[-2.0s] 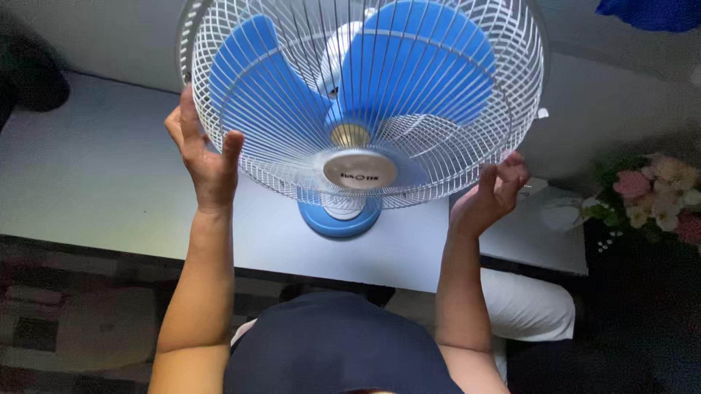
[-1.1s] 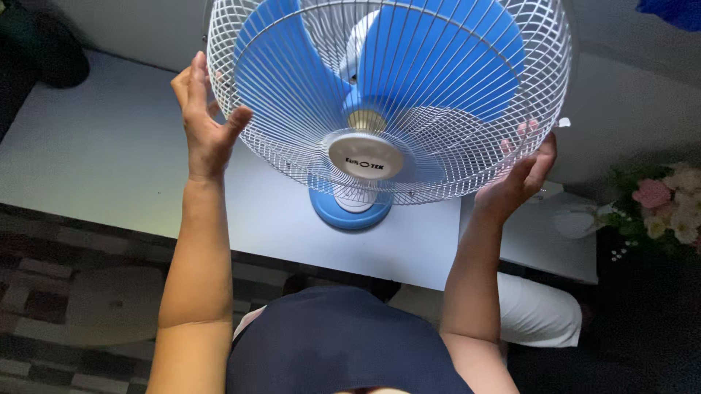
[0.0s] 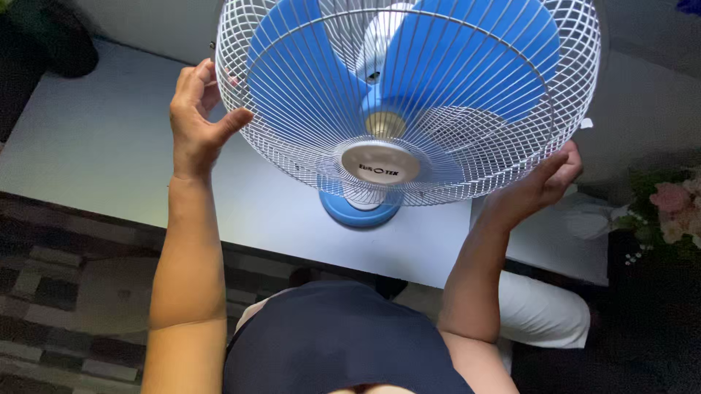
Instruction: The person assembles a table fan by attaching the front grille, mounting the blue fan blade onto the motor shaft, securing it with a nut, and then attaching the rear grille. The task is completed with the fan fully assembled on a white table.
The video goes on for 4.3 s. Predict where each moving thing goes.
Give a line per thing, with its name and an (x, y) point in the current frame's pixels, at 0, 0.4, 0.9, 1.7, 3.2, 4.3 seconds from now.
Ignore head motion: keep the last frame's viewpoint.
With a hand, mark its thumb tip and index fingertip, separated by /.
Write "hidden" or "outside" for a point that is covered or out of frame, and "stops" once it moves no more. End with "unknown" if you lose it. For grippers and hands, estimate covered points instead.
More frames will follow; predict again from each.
left hand: (255, 112)/(228, 60) (264, 119)/(223, 54) (245, 107)/(215, 61) (256, 109)/(228, 60) (259, 115)/(194, 49) (246, 115)/(213, 51)
right hand: (566, 154)/(557, 142) (574, 157)/(559, 151) (572, 156)/(556, 156) (570, 146)/(558, 140) (580, 112)/(570, 117) (587, 110)/(566, 126)

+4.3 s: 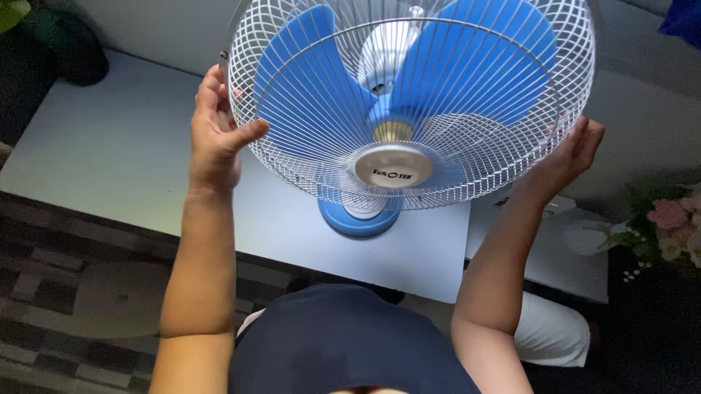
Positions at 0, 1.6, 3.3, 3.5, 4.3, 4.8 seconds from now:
blue and white table fan with wire grille: (396, 112) (394, 105) (395, 130) (396, 127) (386, 120) (383, 113)
left hand: (267, 124)/(236, 65) (218, 70)/(229, 61) (426, 113)/(404, 21) (392, 127)/(345, 26) (278, 168)/(291, 166) (271, 167)/(278, 162)
right hand: (585, 125)/(565, 139) (578, 131)/(569, 122) (443, 202)/(439, 190) (455, 197)/(454, 185) (555, 134)/(586, 104) (543, 132)/(574, 104)

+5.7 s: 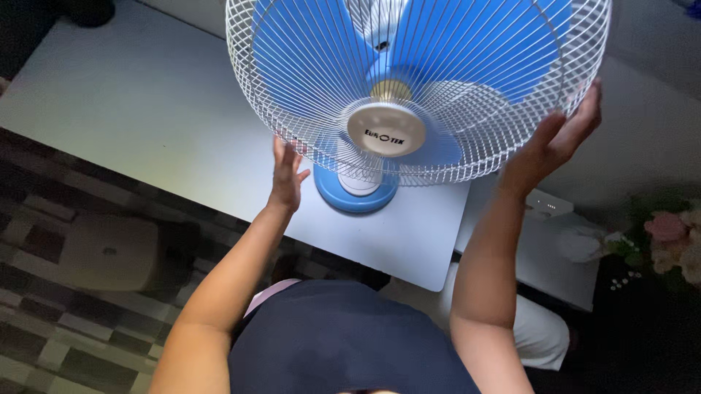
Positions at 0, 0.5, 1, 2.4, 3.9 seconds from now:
blue and white table fan with wire grille: (396, 81) (379, 94) (402, 112) stops
left hand: (282, 146)/(275, 131) (239, 147)/(215, 115) (255, 144)/(251, 118) (333, 291)/(368, 251) (327, 334)/(340, 281)
right hand: (559, 121)/(593, 89) (537, 167)/(551, 154) (426, 185)/(421, 174) (335, 257)/(330, 240) (363, 298)/(365, 273)

